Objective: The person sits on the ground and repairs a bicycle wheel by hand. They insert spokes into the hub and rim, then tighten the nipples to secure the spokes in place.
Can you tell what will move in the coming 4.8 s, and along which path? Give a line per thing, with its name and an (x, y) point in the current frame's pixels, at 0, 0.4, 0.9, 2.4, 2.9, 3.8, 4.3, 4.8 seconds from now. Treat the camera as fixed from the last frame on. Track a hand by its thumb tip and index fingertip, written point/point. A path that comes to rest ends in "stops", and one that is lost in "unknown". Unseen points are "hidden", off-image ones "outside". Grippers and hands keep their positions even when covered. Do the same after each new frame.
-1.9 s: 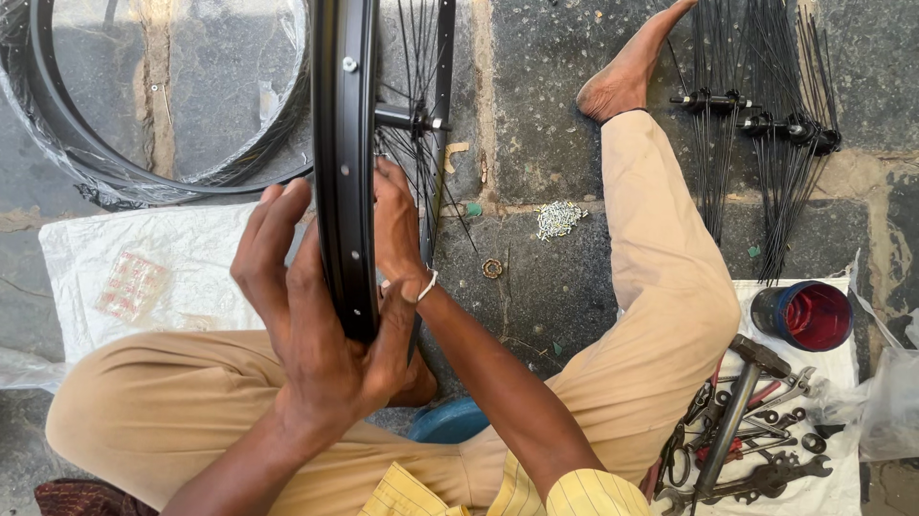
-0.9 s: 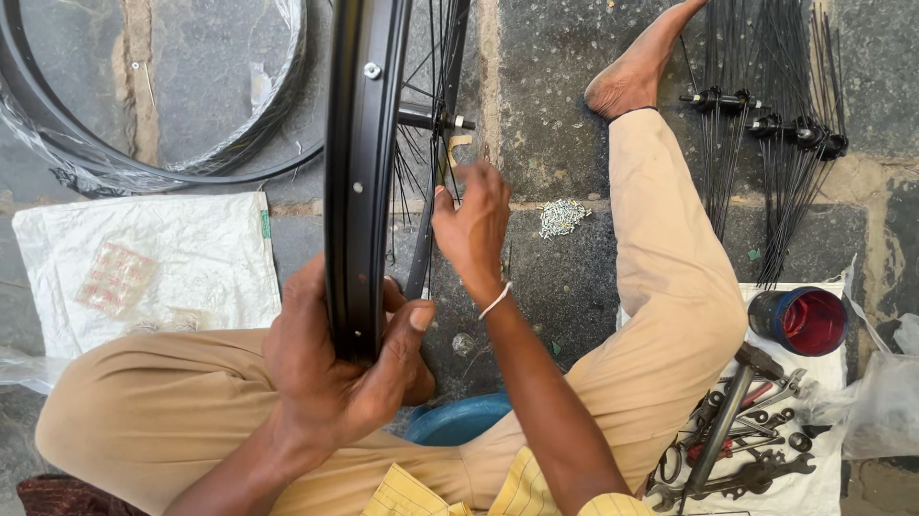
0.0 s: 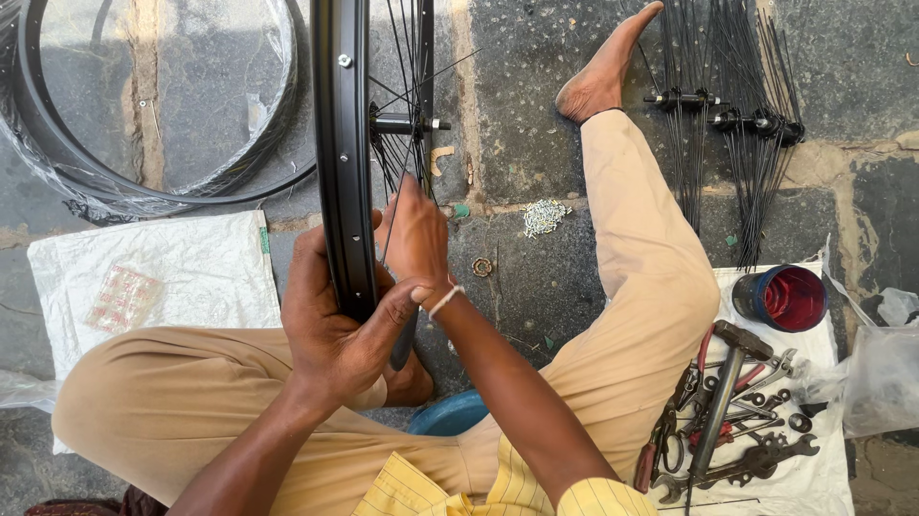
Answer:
black spoked bicycle wheel: (373, 136) (366, 132) (365, 147) (325, 129) (344, 108) (367, 112) (367, 114) (351, 102)
left hand: (421, 284)/(364, 221) (415, 277)/(361, 216) (388, 248)/(317, 206) (467, 199)/(416, 170) (388, 158)/(394, 158) (242, 193)/(241, 141) (225, 196)/(220, 144) (349, 231)/(255, 140)
right hand: (393, 196)/(399, 195) (409, 173)/(415, 184) (472, 165)/(475, 152) (419, 164)/(393, 78) (453, 93)/(442, 65) (290, 216)/(257, 163) (270, 190)/(232, 179) (364, 90)/(341, 38)

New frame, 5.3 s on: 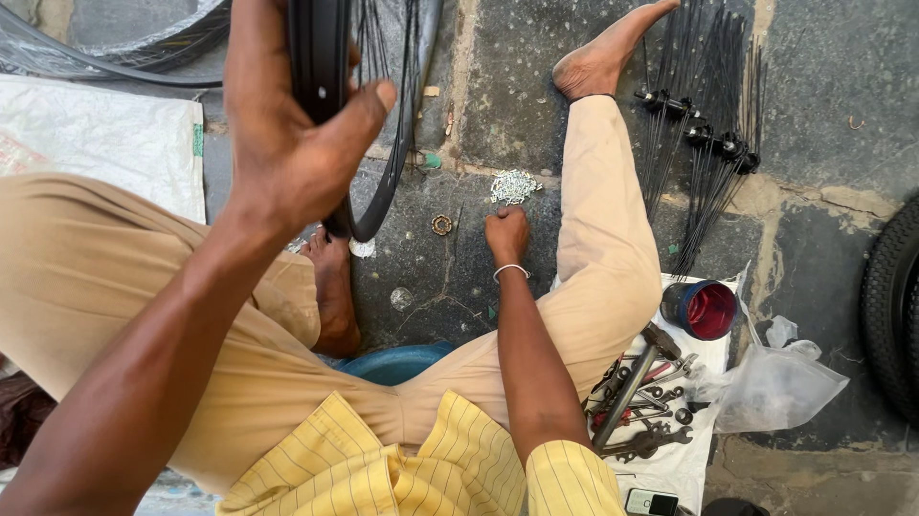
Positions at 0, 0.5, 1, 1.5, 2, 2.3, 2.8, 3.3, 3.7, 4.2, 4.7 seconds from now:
black spoked bicycle wheel: (359, 72) (314, 38) (350, 18) outside (359, 32) (352, 33) (358, 34) (352, 71) (354, 76) (373, 72) (380, 72)
small silver spoke nipple: hidden hidden hidden hidden (427, 148) (418, 155) (310, 140) (194, 123) (95, 109) hidden hidden
left hand: (391, 87)/(334, 6) (366, 117)/(298, 55) (391, 166)/(350, 119) (418, 190)/(391, 82) (457, 231)/(445, 124) (453, 231)/(435, 107) (199, 99)/(232, 52) (81, 86)/(112, 121) (23, 67)/(93, 108) (85, 110)/(66, 36) (104, 110)/(99, 51)
right hand: (488, 211)/(501, 209) (491, 192)/(498, 199) (494, 200)/(503, 203) (523, 126)/(517, 123) (440, 148)/(440, 59) (433, 146)/(417, 79) (309, 86)/(306, 139) (204, 115)/(218, 135) (187, 105)/(219, 141) (190, 112)/(148, 130) (202, 106)/(121, 91)

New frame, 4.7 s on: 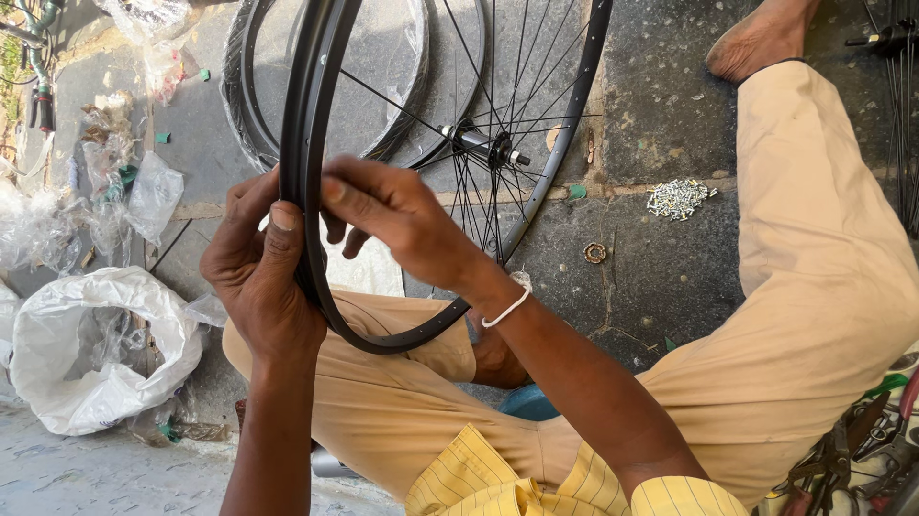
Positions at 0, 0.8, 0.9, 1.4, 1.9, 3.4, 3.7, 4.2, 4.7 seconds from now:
black spoked bicycle wheel: (452, 136) (450, 138) (451, 137) (449, 133) (423, 151) (482, 106) stops
left hand: (286, 212)/(284, 179) (293, 215)/(286, 176) (291, 219)/(290, 181) (309, 214)/(317, 176) (384, 151)/(383, 96) (484, 147)/(474, 143) (479, 142)/(471, 140) (475, 133)/(464, 122) (471, 131)/(471, 127)
right hand: (333, 196)/(301, 198) (342, 206)/(315, 203) (337, 210)/(309, 199) (380, 152)/(388, 142) (333, 19)/(369, 21) outside outside/(412, 4) outside outside

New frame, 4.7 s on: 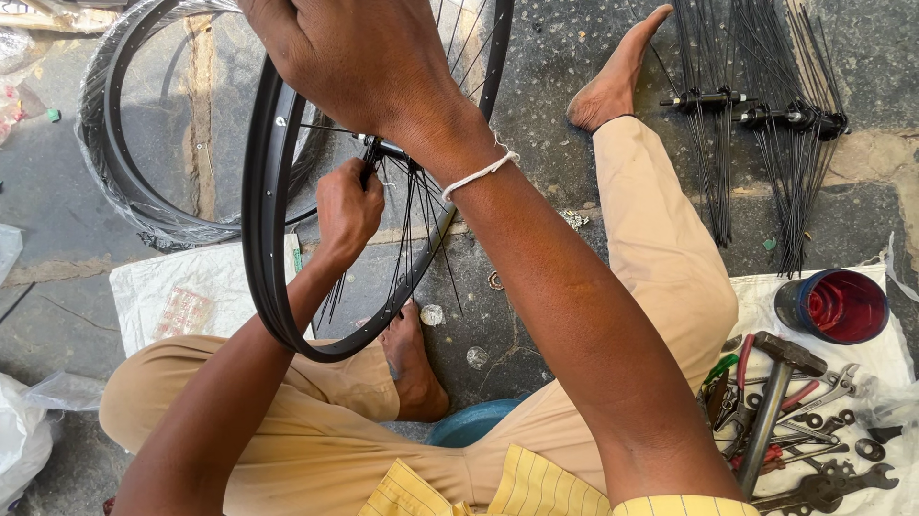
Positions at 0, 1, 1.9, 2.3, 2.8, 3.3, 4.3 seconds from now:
left hand: (373, 174)/(372, 170) (370, 171)/(370, 169) (366, 166)/(357, 164) (361, 169)/(352, 171) (381, 165)/(372, 168) (401, 162)/(391, 175) (355, 180)/(352, 174)
right hand: outside/(299, 48) (259, 1)/(301, 54) (282, 9)/(283, 14) outside/(295, 48) outside/(296, 43) outside/(308, 49) outside/(308, 54)

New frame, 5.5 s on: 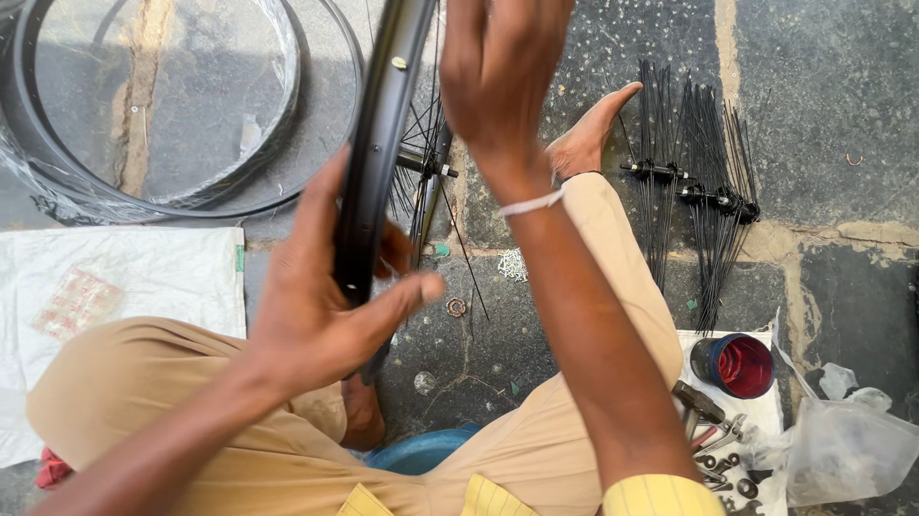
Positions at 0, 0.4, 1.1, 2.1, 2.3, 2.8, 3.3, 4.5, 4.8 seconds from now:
black spoked bicycle wheel: (399, 158) (405, 182) (408, 179) (371, 157) (357, 156) (339, 167) (344, 176) (364, 160) (367, 159)
small silver spoke nipple: hidden hidden hidden hidden hidden (383, 222) (409, 227) hidden hidden
left hand: (414, 250)/(375, 172) (423, 337)/(379, 252) (419, 319)/(403, 231) (437, 246)/(404, 215) (433, 242)/(402, 219) (449, 255)/(415, 220) (459, 263)/(425, 223) (219, 218)/(224, 169) (210, 221)/(220, 175)

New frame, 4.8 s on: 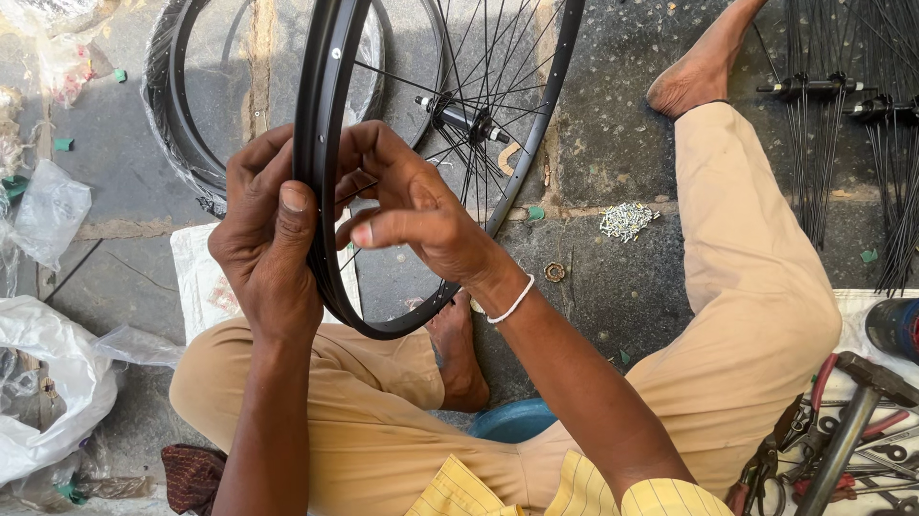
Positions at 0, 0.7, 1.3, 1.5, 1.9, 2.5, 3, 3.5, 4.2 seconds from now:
black spoked bicycle wheel: (438, 118) (407, 207) (402, 157) (431, 141) (454, 134) (455, 128) (455, 125) (448, 128) (456, 126)
round metal spoke wrench: (554, 271) (554, 271) (542, 245) (423, 197) (362, 198) (373, 188) (359, 189) (345, 195) (354, 192)
left hand: (298, 196)/(305, 152) (297, 193)/(318, 188) (303, 183)/(301, 145) (297, 170)/(297, 133) (299, 182)/(299, 145) (309, 184)/(306, 147) (302, 180)/(296, 141) (293, 178)/(303, 193) (299, 174)/(304, 184)
right hand: (338, 193)/(307, 184) (558, 303)/(571, 279) (540, 240)/(541, 246) (448, 208)/(448, 197) (346, 214)/(370, 167) (365, 227)/(376, 197) (353, 208)/(366, 170) (341, 211)/(338, 166) (333, 223)/(346, 176)

